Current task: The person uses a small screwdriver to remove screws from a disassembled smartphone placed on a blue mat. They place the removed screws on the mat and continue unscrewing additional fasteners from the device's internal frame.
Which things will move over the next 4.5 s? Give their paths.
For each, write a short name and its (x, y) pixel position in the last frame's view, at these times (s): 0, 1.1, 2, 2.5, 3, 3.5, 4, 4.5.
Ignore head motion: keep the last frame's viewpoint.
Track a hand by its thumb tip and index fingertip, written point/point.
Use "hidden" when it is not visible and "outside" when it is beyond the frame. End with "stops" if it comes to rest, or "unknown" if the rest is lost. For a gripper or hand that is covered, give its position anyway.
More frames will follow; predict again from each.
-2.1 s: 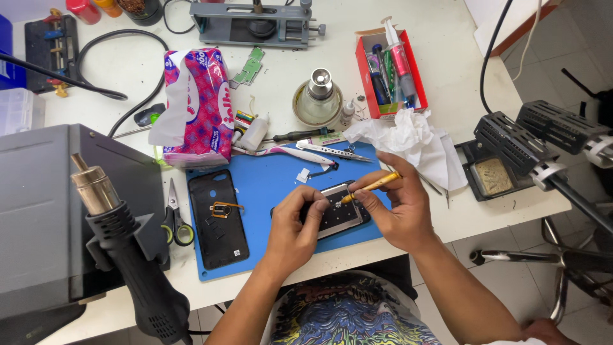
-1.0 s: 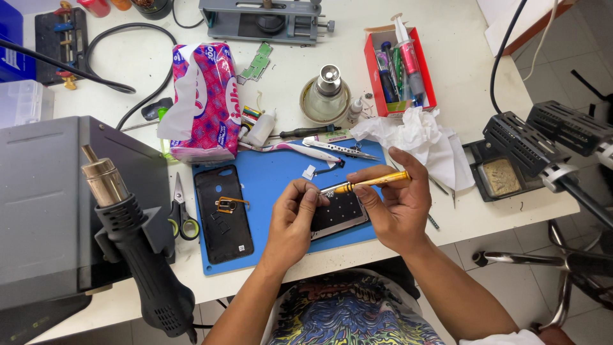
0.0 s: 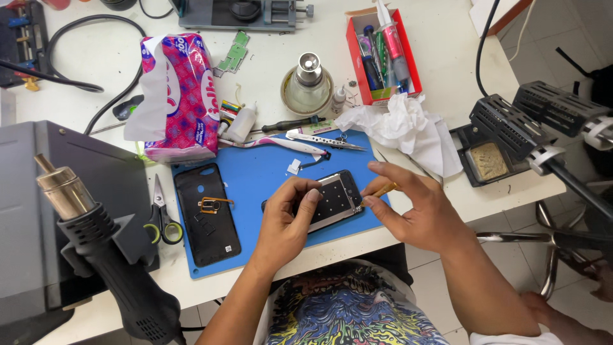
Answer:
gold precision screwdriver: (378, 194) (371, 204) (367, 211) (367, 206) (368, 204) (369, 207) (369, 208) (374, 202)
left hand: (313, 191)/(321, 186) (374, 219)/(362, 199) (366, 221)/(354, 164) (341, 217)/(341, 181) (335, 212)/(336, 189) stops
right hand: (370, 198)/(372, 161) (359, 209)/(353, 187) (360, 213)/(348, 199) (354, 213)/(349, 199) (354, 213)/(350, 198) (359, 214)/(353, 198) (356, 214)/(354, 202) (361, 209)/(358, 189)

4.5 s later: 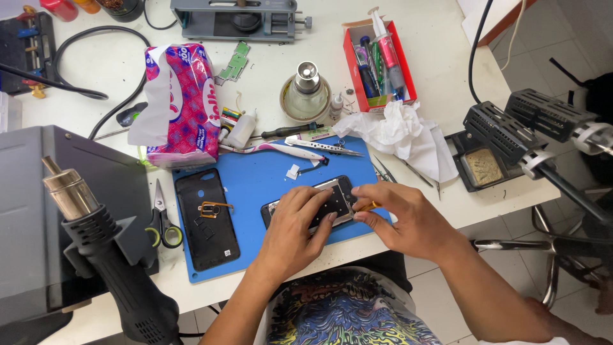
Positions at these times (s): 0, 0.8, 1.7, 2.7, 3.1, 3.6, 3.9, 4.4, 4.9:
gold precision screwdriver: (370, 206) (370, 175) (377, 180) (376, 183) (379, 165) (375, 164) (363, 166) (360, 164) (351, 163)
left hand: (330, 214)/(333, 194) (333, 202)/(336, 197) (310, 194)/(317, 204) (313, 199)/(320, 205) (296, 195)/(318, 206) (315, 196)/(327, 204) (321, 199)/(328, 205) (353, 180)/(343, 168) (343, 178)/(352, 163)
right hand: (357, 214)/(354, 193) (359, 180)/(380, 140) (366, 183)/(400, 142) (366, 188)/(401, 148) (367, 169)/(386, 136) (360, 169)/(376, 135) (354, 172)/(351, 142) (348, 169)/(345, 144) (346, 163)/(338, 155)

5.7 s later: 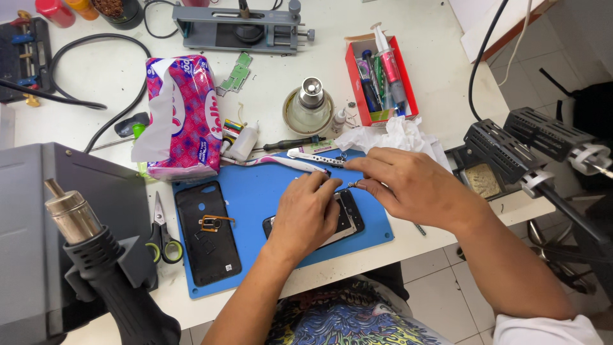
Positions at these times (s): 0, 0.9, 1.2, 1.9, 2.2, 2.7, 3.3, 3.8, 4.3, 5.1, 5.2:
gold precision screwdriver: (356, 184) (355, 187) (356, 187) (356, 186) (357, 186) (357, 184) (361, 185) (360, 185) (361, 187) (355, 196) (354, 197)
left hand: (329, 196)/(340, 182) (332, 203)/(341, 190) (331, 203)/(340, 192) (330, 203)/(336, 197) (325, 206)/(332, 199) (328, 242)/(318, 205) (322, 248)/(304, 210) (346, 237)/(339, 201) (319, 252)/(302, 206) (315, 216)/(313, 196) (317, 216)/(317, 200)
right hand: (357, 180)/(347, 169) (355, 180)/(343, 167) (350, 183)/(340, 176) (348, 181)/(328, 164) (353, 185)/(327, 163) (353, 190)/(325, 168) (354, 189)/(325, 164) (348, 196)/(325, 165) (355, 191)/(325, 165) (348, 199)/(342, 168) (348, 199)/(343, 168)

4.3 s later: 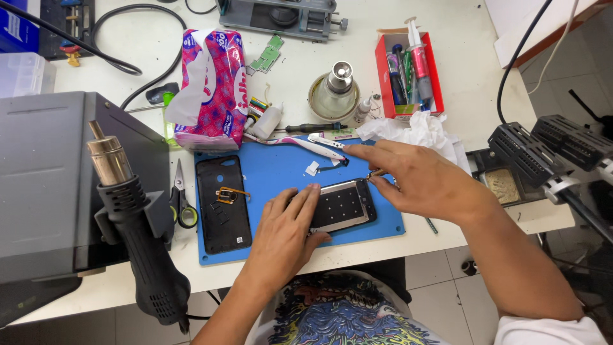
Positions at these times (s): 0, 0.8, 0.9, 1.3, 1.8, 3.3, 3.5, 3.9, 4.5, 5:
gold precision screwdriver: (377, 173) (371, 181) (370, 182) (367, 183) (373, 183) (378, 187) (376, 187) (376, 188) (401, 196) (392, 197)
left hand: (327, 236)/(316, 188) (329, 197)/(330, 177) (331, 197)/(333, 181) (331, 193)/(335, 189) (317, 179)/(320, 182) (315, 179)/(322, 182) (314, 180)/(320, 183) (314, 181)/(321, 182) (346, 214)/(344, 192) (346, 215)/(344, 191)
right hand: (371, 177)/(345, 148) (364, 184)/(361, 151) (364, 184)/(363, 152) (361, 182)/(361, 153) (371, 184)/(376, 162) (375, 188)/(383, 170) (375, 187)/(383, 171) (375, 189)/(382, 172) (393, 193)/(377, 173) (384, 198)/(368, 177)

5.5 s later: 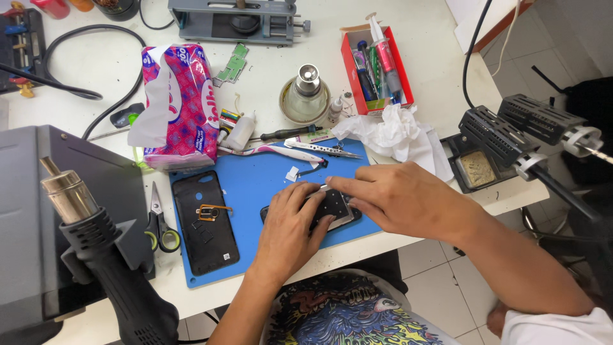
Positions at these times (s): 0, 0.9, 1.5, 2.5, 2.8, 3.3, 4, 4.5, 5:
gold precision screwdriver: (366, 196) (355, 202) (355, 199) (355, 201) (356, 202) (360, 200) (360, 197) (362, 182) (345, 189)
left hand: (330, 217)/(326, 195) (276, 200)/(285, 178) (304, 239)/(286, 205) (300, 242)/(282, 197) (300, 242)/(284, 198) (297, 246)/(282, 197) (293, 247)/(281, 198) (294, 231)/(284, 199) (297, 203)/(306, 195)
right hand: (355, 198)/(327, 180) (358, 197)/(330, 185) (352, 202)/(330, 176) (360, 203)/(330, 180) (360, 205)/(331, 183) (363, 203)/(334, 184) (359, 203)/(330, 179) (356, 192)/(341, 157) (342, 194)/(335, 157)

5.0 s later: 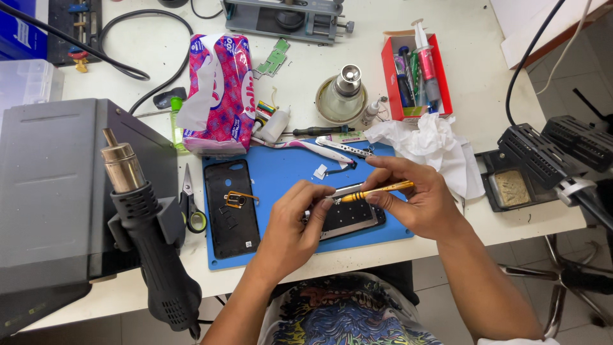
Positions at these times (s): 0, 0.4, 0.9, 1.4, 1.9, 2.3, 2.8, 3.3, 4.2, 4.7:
gold precision screwdriver: (375, 192) (373, 195) (374, 193) (362, 193) (359, 193) (358, 193) (326, 215) (319, 214) hidden hidden
left hand: (327, 200)/(336, 192) (333, 201)/(335, 206) (308, 190)/(315, 198) (301, 191)/(310, 197) (298, 192)/(306, 198) (285, 191)/(296, 191) (256, 195)/(274, 184) (260, 196)/(275, 185) (289, 234)/(303, 219) (306, 247)/(299, 223)
right hand: (371, 196)/(369, 158) (367, 200)/(365, 162) (370, 198)/(375, 164) (359, 195)/(366, 162) (355, 195)/(360, 164) (355, 197)/(359, 165) (322, 219)/(300, 195) (314, 220)/(291, 198) (294, 227)/(282, 219) (288, 226)/(281, 221)

